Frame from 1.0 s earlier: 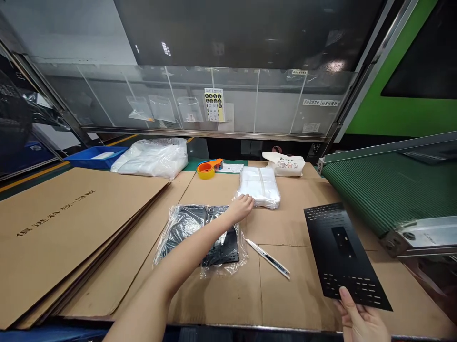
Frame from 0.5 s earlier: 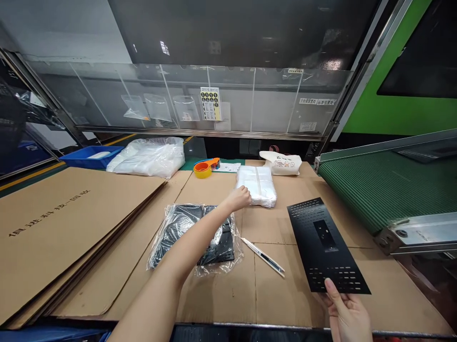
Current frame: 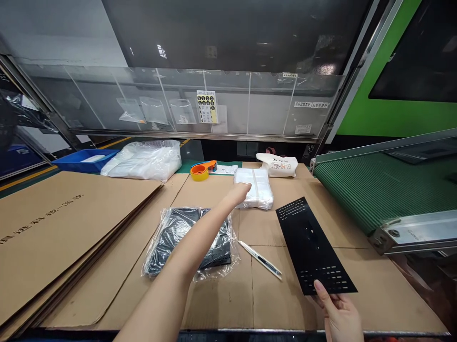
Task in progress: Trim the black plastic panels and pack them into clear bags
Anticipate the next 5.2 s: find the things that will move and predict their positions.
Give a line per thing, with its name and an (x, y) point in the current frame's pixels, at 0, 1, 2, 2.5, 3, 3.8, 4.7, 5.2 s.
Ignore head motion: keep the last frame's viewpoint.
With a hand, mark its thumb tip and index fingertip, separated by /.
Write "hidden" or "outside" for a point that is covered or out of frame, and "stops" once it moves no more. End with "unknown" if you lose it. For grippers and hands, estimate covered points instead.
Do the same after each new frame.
black slotted plastic panel: (313, 245) (272, 219) (272, 254) (263, 248) (286, 234) (227, 237) (215, 234) (216, 236)
clear plastic bag: hidden (251, 191) (248, 203) (249, 228) (286, 236) (229, 239) (216, 236) (216, 238)
left hand: (250, 195)/(247, 192) (252, 190)/(249, 191) (256, 226)/(262, 218) (273, 250)/(276, 240) (277, 287)/(280, 269) (228, 255)/(232, 259) (211, 237)/(208, 222) (208, 242)/(204, 227)
right hand: (316, 280)/(317, 275) (279, 240)/(276, 240) (276, 288)/(276, 283) (274, 284)/(275, 282) (277, 274)/(277, 274) (279, 274)/(271, 262) (218, 225)/(219, 224) (215, 224)/(216, 222)

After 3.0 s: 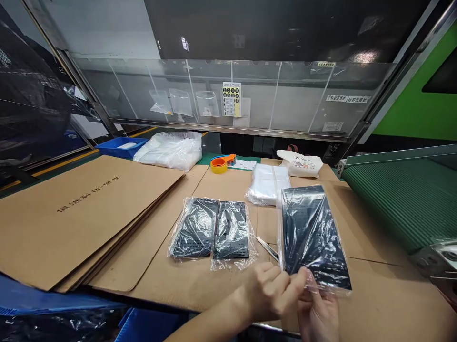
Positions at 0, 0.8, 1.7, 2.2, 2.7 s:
black slotted plastic panel: (313, 237) (251, 232) (236, 226) (235, 228) (242, 243)
clear plastic bag: (313, 239) (253, 234) (236, 228) (235, 230) (242, 244)
stack of bagged black panels: (231, 230) (231, 230) (236, 232) (235, 234) (242, 249)
left hand: (304, 290)/(307, 272) (253, 250)/(255, 254) (231, 229)/(228, 215) (228, 233)/(223, 218) (224, 253)/(218, 233)
right hand: (301, 277)/(298, 276) (304, 277)/(300, 265) (239, 218)/(239, 217) (236, 217)/(236, 216) (236, 259)/(242, 250)

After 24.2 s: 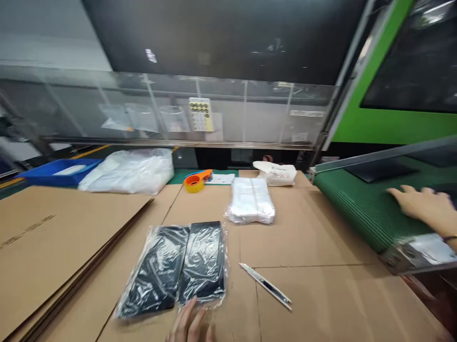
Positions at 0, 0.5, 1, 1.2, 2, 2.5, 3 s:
black slotted plastic panel: hidden hidden (234, 259) (250, 248) (253, 255) (258, 264) (251, 257)

